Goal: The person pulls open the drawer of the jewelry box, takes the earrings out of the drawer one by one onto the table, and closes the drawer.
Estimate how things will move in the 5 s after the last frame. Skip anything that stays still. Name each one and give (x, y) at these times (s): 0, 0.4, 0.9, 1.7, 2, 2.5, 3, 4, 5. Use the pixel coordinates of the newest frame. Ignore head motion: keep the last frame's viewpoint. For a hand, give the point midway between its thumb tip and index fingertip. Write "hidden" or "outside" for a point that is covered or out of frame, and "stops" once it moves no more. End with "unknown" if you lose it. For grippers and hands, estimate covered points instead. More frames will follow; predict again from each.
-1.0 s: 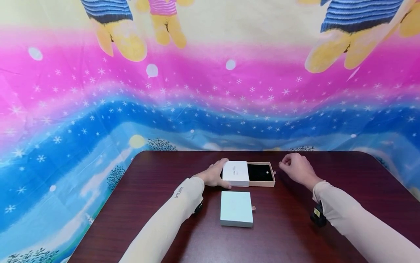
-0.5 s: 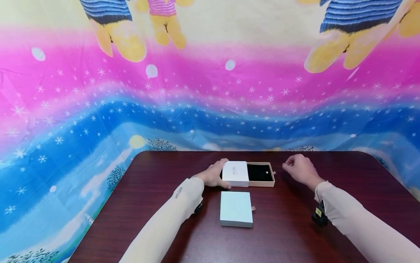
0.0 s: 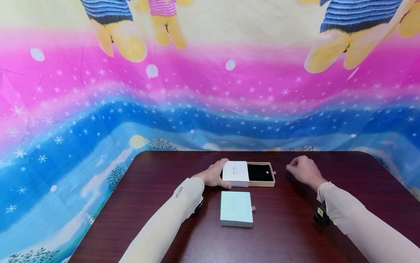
small pearl earring: (287, 167) (290, 169) (291, 171) (290, 171) (290, 172) (290, 172) (290, 173) (290, 175) hidden

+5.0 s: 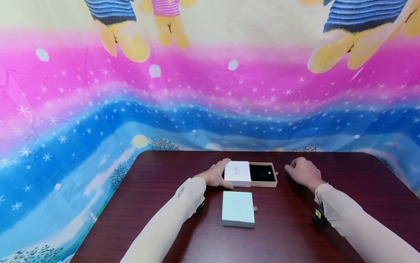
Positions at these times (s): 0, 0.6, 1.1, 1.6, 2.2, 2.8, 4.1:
right hand: (294, 170) (287, 170) (280, 169) (274, 171) (272, 173) stops

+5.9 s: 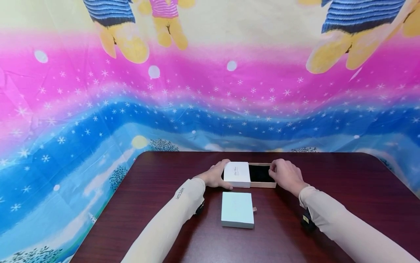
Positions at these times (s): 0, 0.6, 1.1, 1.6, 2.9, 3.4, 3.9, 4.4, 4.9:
small pearl earring: (270, 172) (271, 171) (273, 170) (275, 170) (279, 170) (280, 169) (284, 170) (287, 171) (289, 172)
right hand: (273, 171) (274, 171) (275, 171) (277, 171) (281, 172) (284, 171) (287, 171) (289, 170) (292, 172)

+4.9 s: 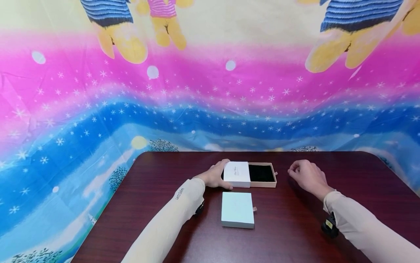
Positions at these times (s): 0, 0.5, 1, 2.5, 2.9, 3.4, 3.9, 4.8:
right hand: (292, 171) (294, 174) (294, 177) (299, 180) stops

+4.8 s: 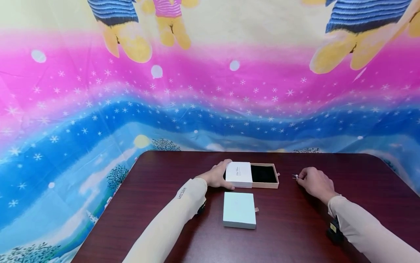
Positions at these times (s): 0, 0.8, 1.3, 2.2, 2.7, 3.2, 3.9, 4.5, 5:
right hand: (302, 182) (299, 180) (298, 177) (291, 175) (287, 176) (285, 177) (283, 176) stops

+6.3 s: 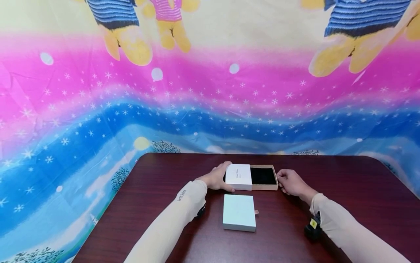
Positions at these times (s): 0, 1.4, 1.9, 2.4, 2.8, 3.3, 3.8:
tan jewelry box drawer with black lining: (263, 178) (260, 177) (259, 177) (258, 177) (256, 177) stops
right hand: (280, 180) (276, 179) (275, 179) (274, 179) (272, 179) (270, 179) (269, 179)

